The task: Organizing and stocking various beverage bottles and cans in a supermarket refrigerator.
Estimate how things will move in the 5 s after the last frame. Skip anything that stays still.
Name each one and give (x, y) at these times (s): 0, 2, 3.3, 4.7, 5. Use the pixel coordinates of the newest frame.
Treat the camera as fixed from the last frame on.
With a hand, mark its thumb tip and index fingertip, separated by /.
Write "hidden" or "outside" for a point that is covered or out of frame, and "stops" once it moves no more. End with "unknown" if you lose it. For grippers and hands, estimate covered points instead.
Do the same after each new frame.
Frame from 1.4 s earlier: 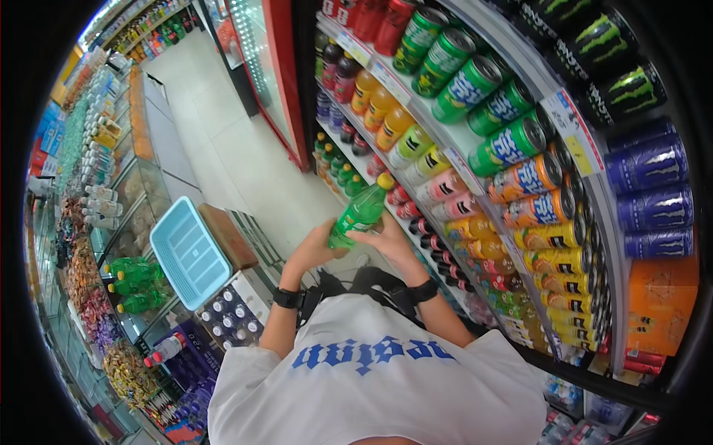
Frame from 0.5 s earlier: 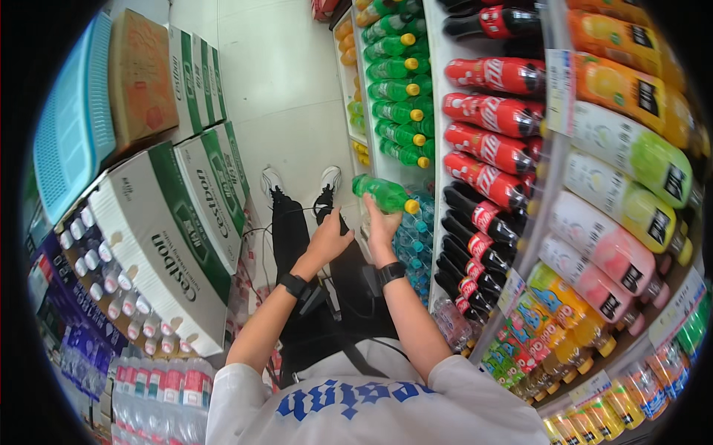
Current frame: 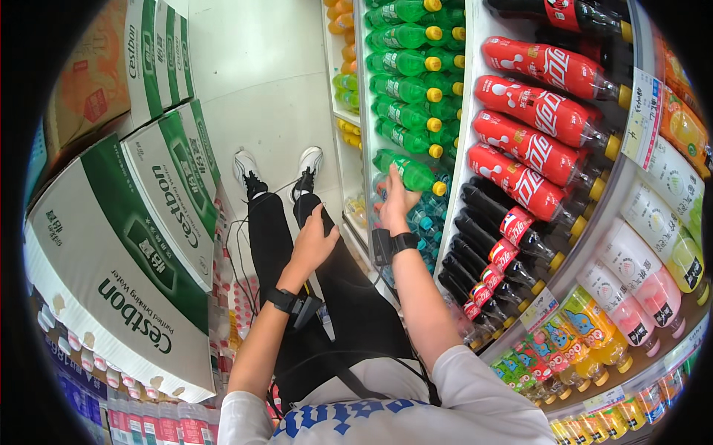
green Sprite bottle with yellow cap: (409, 172) (435, 172) hidden hidden hidden
left hand: (336, 226)/(319, 203) (308, 223)/(299, 211) (252, 147)/(241, 112) unknown
right hand: (389, 164)/(404, 165) (435, 154)/(441, 156) (342, 134)/(338, 132) unknown

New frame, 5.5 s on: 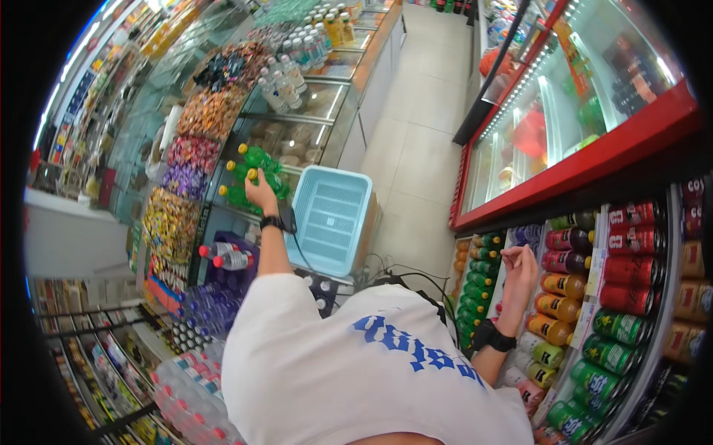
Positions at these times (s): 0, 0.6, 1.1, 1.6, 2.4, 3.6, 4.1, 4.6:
green Sprite bottle with yellow cap: (271, 184) (417, 253) (488, 321) (455, 335) (447, 354) (466, 354) (479, 356) (476, 355)
left hand: (259, 165)/(252, 170) (365, 186)/(373, 163) (482, 308)/(476, 279) (449, 334)/(448, 310) (424, 358)/(441, 335) (415, 365)/(413, 356) (417, 362)/(415, 354) (413, 358)/(410, 351)
right hand: (529, 246)/(519, 262) (454, 279)/(476, 243) (444, 333)/(463, 291) (466, 334)/(481, 301) (438, 351)/(446, 344) (465, 347)/(473, 355) (478, 348)/(475, 355) (474, 348)/(469, 353)

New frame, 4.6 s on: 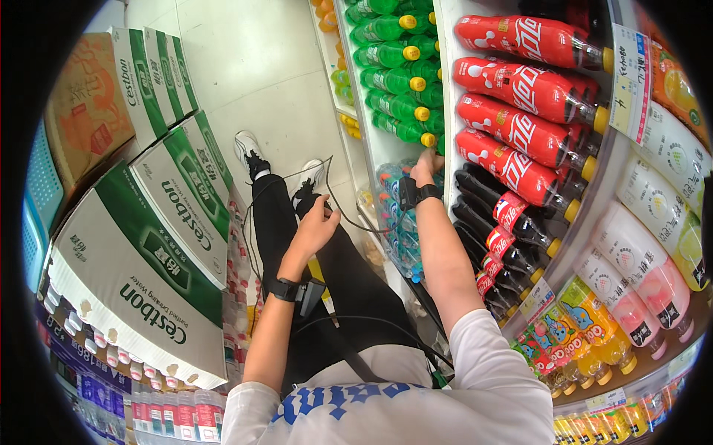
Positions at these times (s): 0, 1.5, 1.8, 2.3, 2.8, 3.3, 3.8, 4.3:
left hand: (339, 209)/(327, 195) (310, 197)/(300, 181) (319, 165)/(302, 135) unknown
right hand: (431, 136)/(425, 146) (412, 138)/(409, 142) (375, 153)/(382, 152) (111, 193)/(120, 123) unknown

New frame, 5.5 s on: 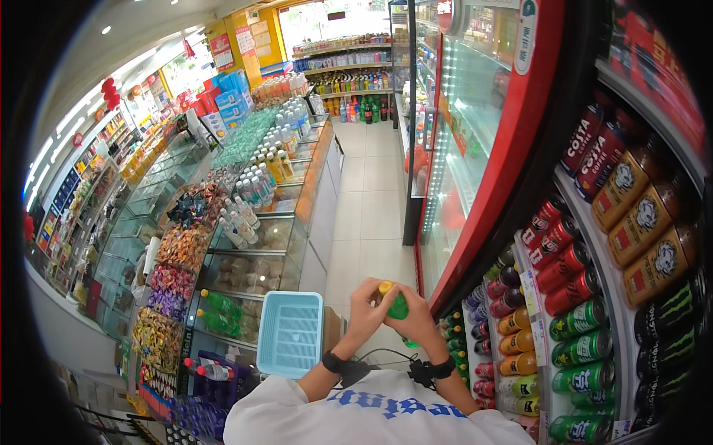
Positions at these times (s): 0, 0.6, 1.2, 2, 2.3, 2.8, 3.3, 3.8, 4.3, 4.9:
green Sprite bottle with yellow cap: (398, 310) (394, 317) (386, 340) (420, 416) (429, 423) (451, 431) (466, 426) (474, 425) hidden hidden
left hand: (395, 287)/(391, 286) (409, 324)/(388, 298) (386, 330)/(398, 340) (421, 431)/(416, 411) (415, 437)/(418, 420) outside/(417, 442) outside outside (407, 432)/(405, 430) (361, 387)/(364, 380)
right hand: (381, 315)/(393, 276) (389, 356)/(395, 330) (441, 365)/(437, 356) (424, 424)/(435, 405) (419, 432)/(425, 421) (444, 431)/(461, 427) (457, 423)/(468, 424) (465, 418)/(480, 422) (458, 425)/(467, 428) (412, 411)/(409, 408)

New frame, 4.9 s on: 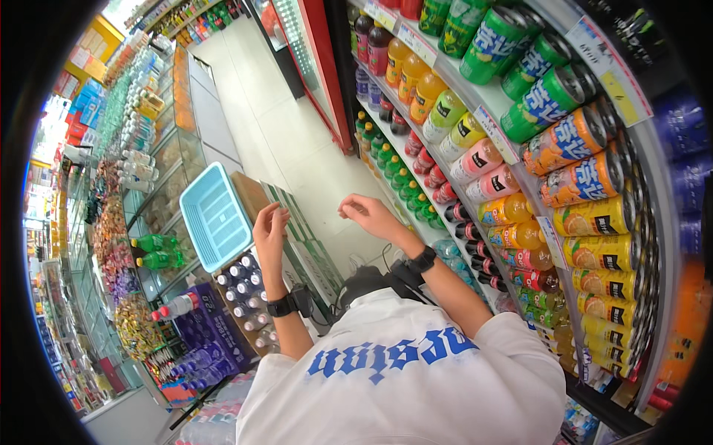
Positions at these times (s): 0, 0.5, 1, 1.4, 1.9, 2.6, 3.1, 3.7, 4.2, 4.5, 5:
green Sprite bottle with yellow cap: (160, 260) (160, 260) (160, 260) (160, 260) (167, 264) (164, 257) (195, 184) (270, 177) (363, 200) (378, 224) (421, 232)
left hand: (277, 208)/(279, 201) (243, 212)/(246, 207) (191, 203)/(190, 198) (145, 249)/(144, 251) (149, 255)/(150, 276) (146, 266)/(150, 273) (153, 197)/(154, 185) (285, 179)/(279, 171) (366, 227)/(351, 198) (386, 246)/(373, 219) (389, 268)/(384, 257)
right hand: (347, 208)/(344, 208) (327, 225)/(312, 220) (336, 127)/outside (156, 30)/(150, 0) (78, 93)/(98, 85) (211, 81)/(200, 78) (252, 170)/(239, 126) (291, 224)/(283, 184) (349, 217)/(356, 189) (370, 242)/(374, 221) (414, 234)/(426, 229)

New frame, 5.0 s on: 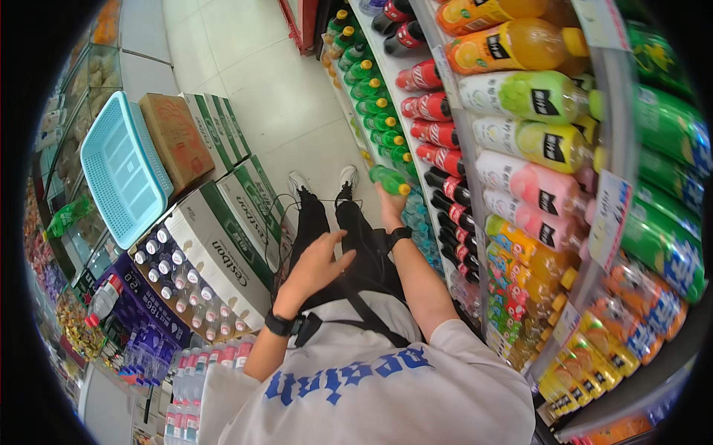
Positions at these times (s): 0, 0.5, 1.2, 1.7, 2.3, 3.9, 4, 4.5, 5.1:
left hand: (353, 250)/(346, 228) (344, 257)/(337, 242) (334, 251)/(325, 237) (328, 253)/(320, 238) (299, 236)/(294, 216) (142, 112)/(150, 107) (127, 116)/(135, 113) (101, 99)/(110, 96) (87, 171)/(96, 170)
right hand: (379, 179)/(394, 174) (390, 174)/(400, 173) (395, 171)/(401, 174) (394, 171)/(402, 170) (334, 170)/(335, 165) unknown

